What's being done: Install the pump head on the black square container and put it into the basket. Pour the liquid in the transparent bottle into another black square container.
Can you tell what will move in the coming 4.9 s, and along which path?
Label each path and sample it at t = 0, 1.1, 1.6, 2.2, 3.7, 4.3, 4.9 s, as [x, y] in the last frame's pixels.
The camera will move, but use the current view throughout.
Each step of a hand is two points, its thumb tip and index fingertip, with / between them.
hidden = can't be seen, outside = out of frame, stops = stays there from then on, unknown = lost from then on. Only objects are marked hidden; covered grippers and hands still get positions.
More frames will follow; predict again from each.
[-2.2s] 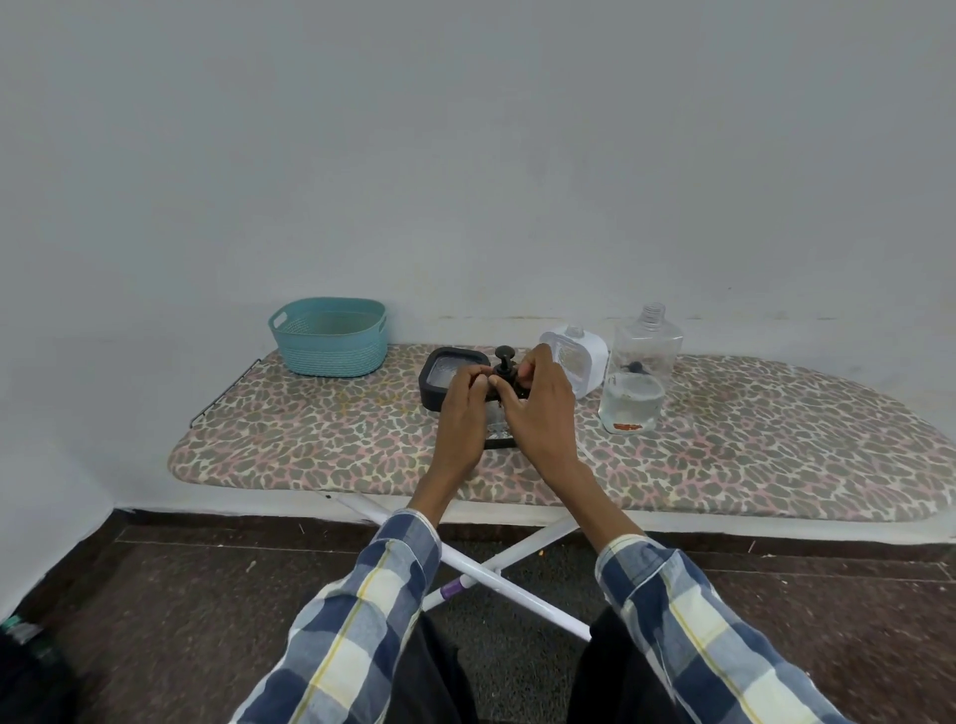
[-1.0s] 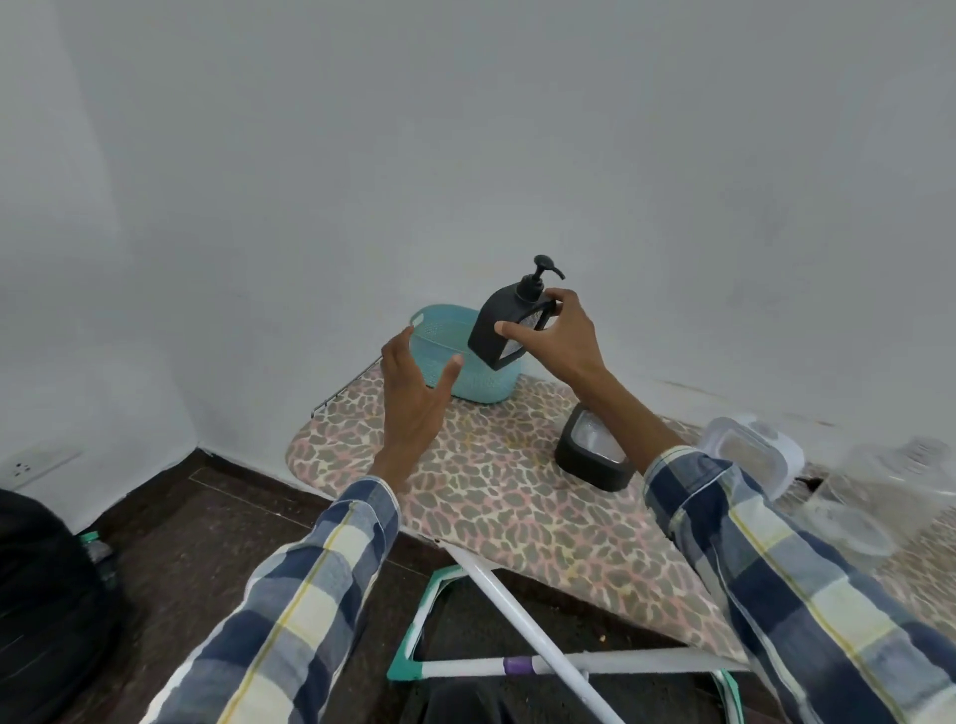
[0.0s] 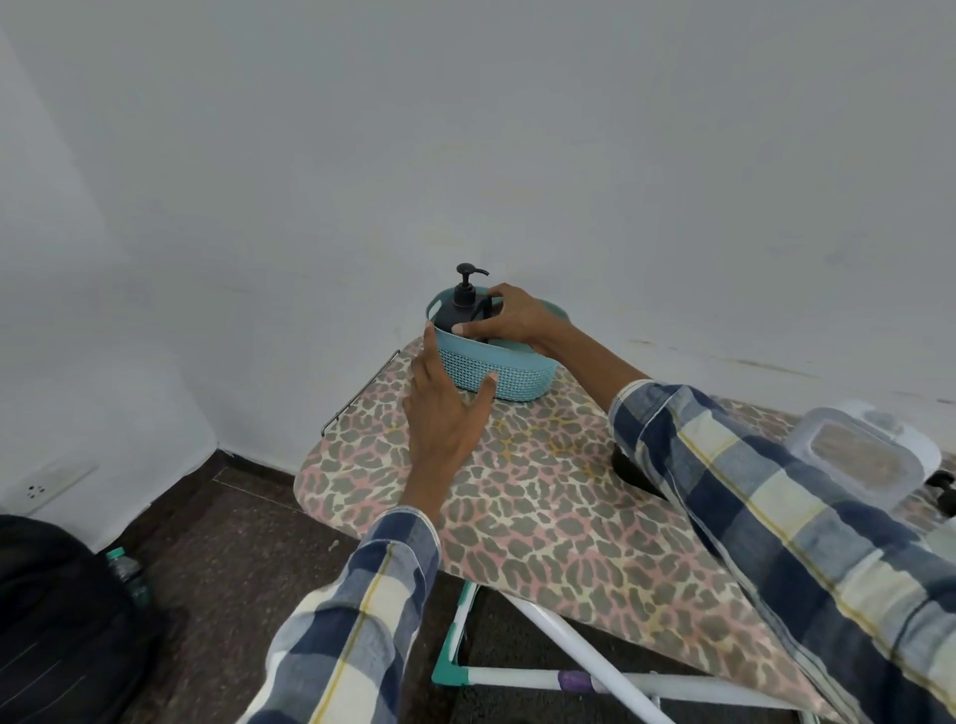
black square container: [633, 470] [675, 450] [706, 453] [720, 474] [756, 490] [763, 492] [766, 494]
transparent bottle: outside outside outside outside [943, 519] [949, 518] [946, 512]
left hand: [491, 374]/[429, 326] [654, 451]/[622, 427] [694, 459]/[678, 424] [725, 467]/[696, 417] [755, 482]/[749, 424] [762, 485]/[757, 422] [766, 489]/[760, 423]
right hand: [455, 331]/[482, 308] [737, 514]/[728, 485] [781, 514]/[814, 473] [773, 519]/[801, 486] [907, 568]/outside [931, 575]/outside outside

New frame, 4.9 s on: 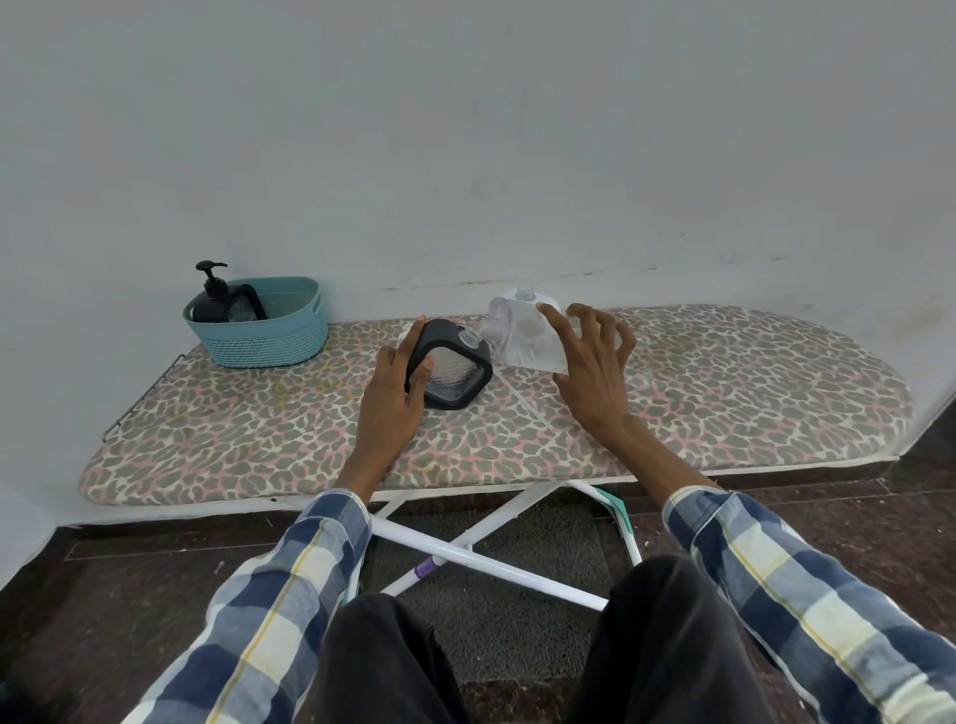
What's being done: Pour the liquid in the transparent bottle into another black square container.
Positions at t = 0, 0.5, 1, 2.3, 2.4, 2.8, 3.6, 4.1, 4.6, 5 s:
right hand: [571, 378]/[549, 310] [582, 368]/[544, 301] [592, 362]/[542, 297] [594, 354]/[536, 291] [593, 352]/[536, 290] [593, 348]/[536, 289] stops

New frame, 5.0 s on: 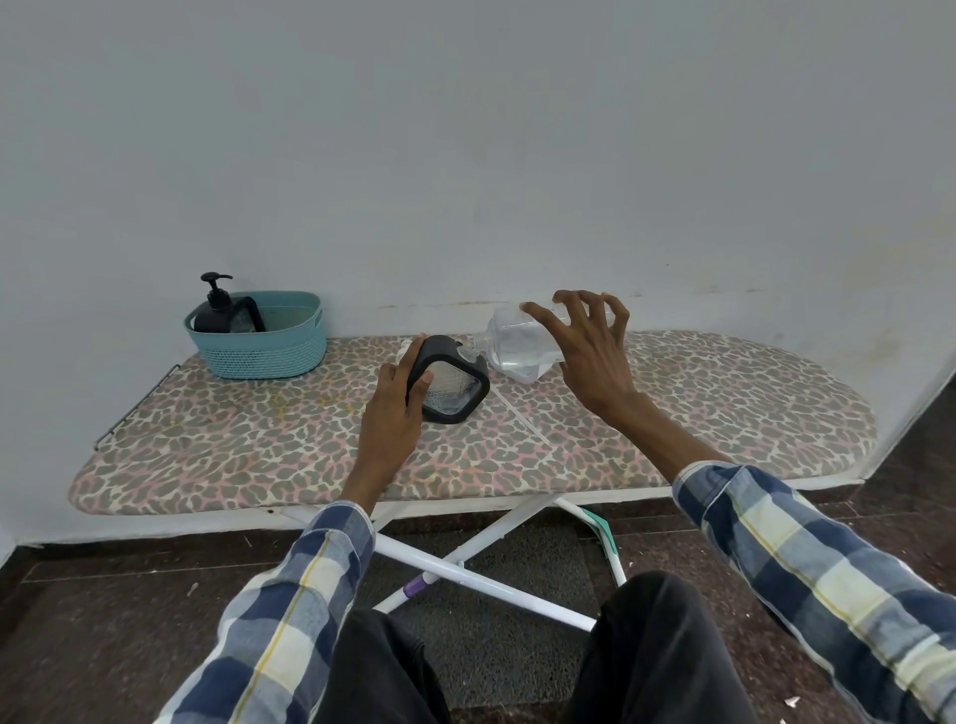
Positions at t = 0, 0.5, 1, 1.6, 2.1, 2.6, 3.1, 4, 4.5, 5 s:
transparent bottle: [533, 340] [533, 340] [533, 341] [533, 341] [533, 340] [534, 339] [532, 340] [532, 340] [543, 352] [570, 351]
left hand: [425, 371]/[417, 335] [424, 371]/[416, 335] [425, 372]/[417, 336] [425, 372]/[417, 335] [426, 372]/[418, 334] [426, 373]/[418, 335] [426, 372]/[417, 335] [424, 373]/[416, 336] [422, 372]/[410, 353] [422, 371]/[410, 358]
right hand: [588, 361]/[533, 309] [593, 358]/[534, 307] [595, 358]/[534, 307] [589, 360]/[533, 307] [596, 357]/[534, 307] [597, 358]/[533, 307] [595, 359]/[533, 306] [591, 359]/[534, 307] [543, 390]/[559, 325] [558, 351]/[591, 333]

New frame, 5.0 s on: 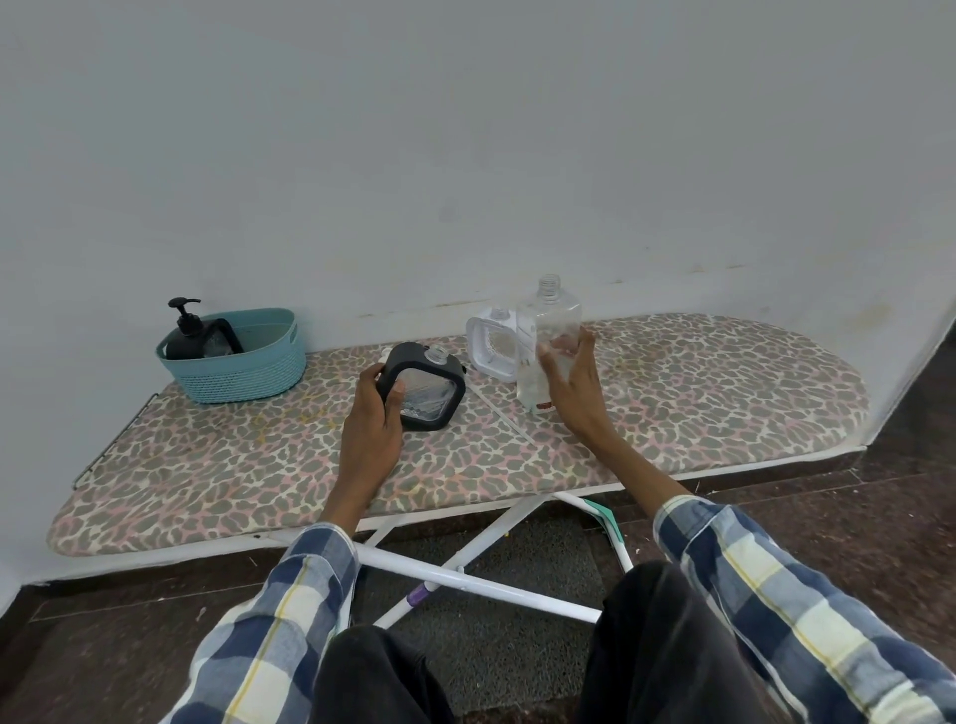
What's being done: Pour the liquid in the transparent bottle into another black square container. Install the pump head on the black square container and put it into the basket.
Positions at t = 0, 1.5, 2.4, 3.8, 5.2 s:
black pump head: hidden [569, 313] [462, 298] [410, 347] [409, 347]
left hand: [398, 380]/[387, 368] [406, 379]/[393, 360] [395, 381]/[390, 367] [413, 403]/[390, 375] [388, 374]/[397, 380]
right hand: [535, 348]/[570, 326] [557, 330]/[570, 315] [447, 307]/[470, 292] [407, 359]/[414, 349] [414, 365]/[415, 351]

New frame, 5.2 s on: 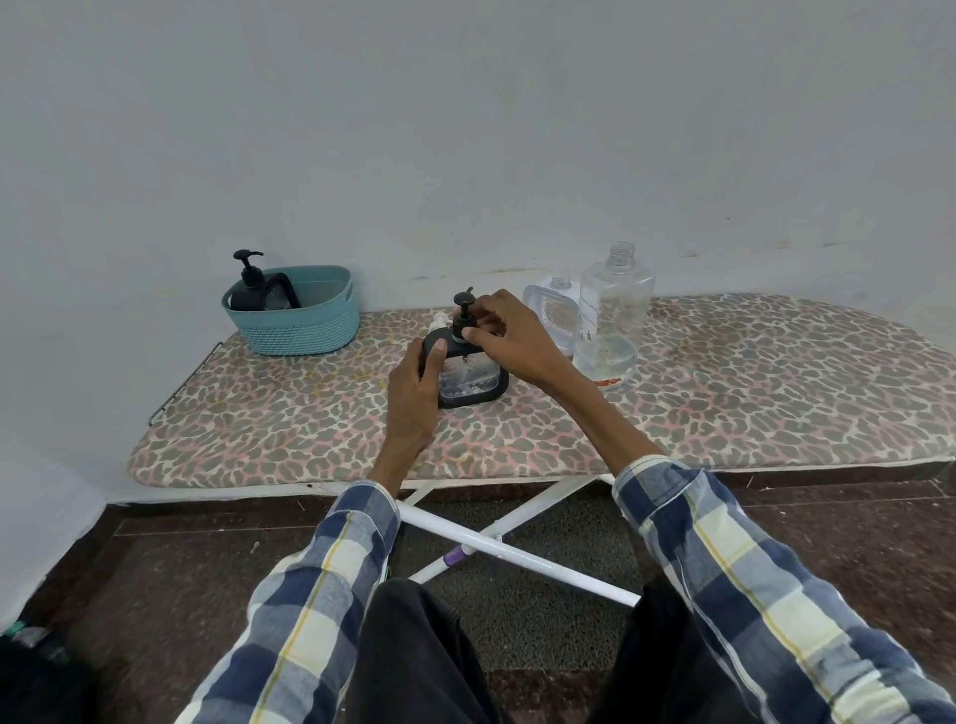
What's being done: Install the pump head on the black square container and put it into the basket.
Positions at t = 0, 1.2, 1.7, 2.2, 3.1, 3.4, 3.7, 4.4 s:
right hand: [468, 331]/[469, 316] [460, 333]/[466, 317] [457, 331]/[472, 319] [454, 331]/[463, 322] [452, 331]/[466, 318] [447, 331]/[470, 320] [450, 330]/[488, 305] [461, 334]/[460, 291]

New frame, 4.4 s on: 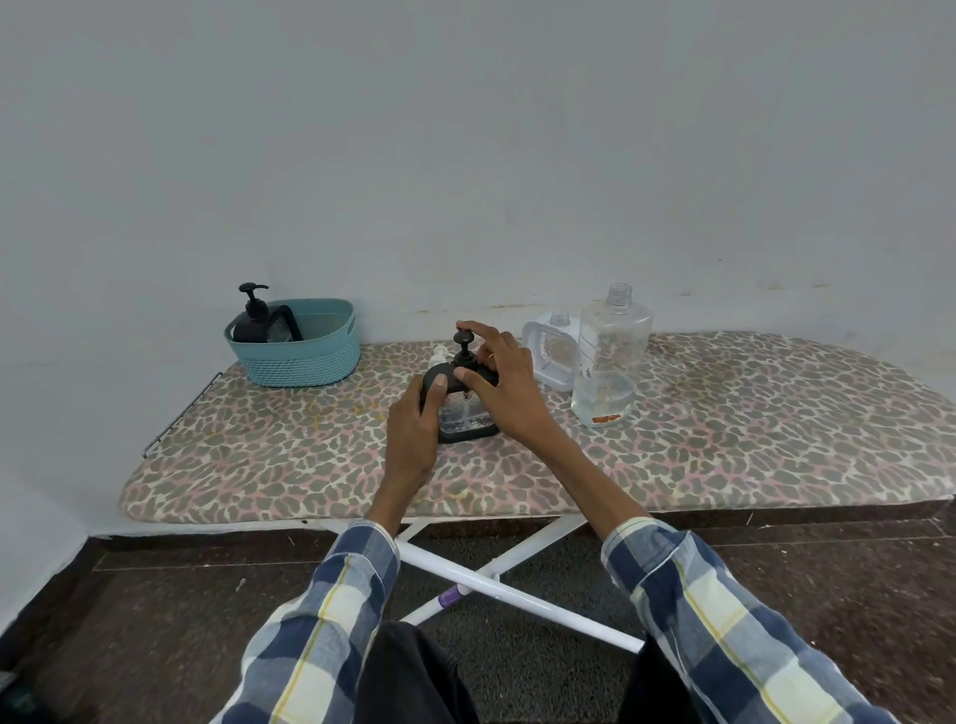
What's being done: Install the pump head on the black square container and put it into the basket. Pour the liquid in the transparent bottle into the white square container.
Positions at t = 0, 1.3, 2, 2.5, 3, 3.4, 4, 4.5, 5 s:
black square container: [462, 403] [450, 413] [313, 289] [296, 324] stops
black pump head: [465, 346] [425, 364] [322, 243] [285, 297] stops
left hand: [440, 375]/[451, 378] [338, 356]/[329, 354] [295, 361]/[252, 334] [300, 370]/[253, 336] [300, 373]/[255, 338] [387, 377]/[369, 344] [543, 370]/[502, 341] [588, 360]/[512, 328] [568, 356]/[510, 312]
right hand: [464, 369]/[463, 327] [448, 433]/[426, 363] [282, 301]/[326, 260] [275, 346]/[295, 328] [310, 330]/[323, 309] [403, 351]/[396, 330] [594, 356]/[627, 333] [574, 389]/[631, 354] [589, 382]/[645, 353]

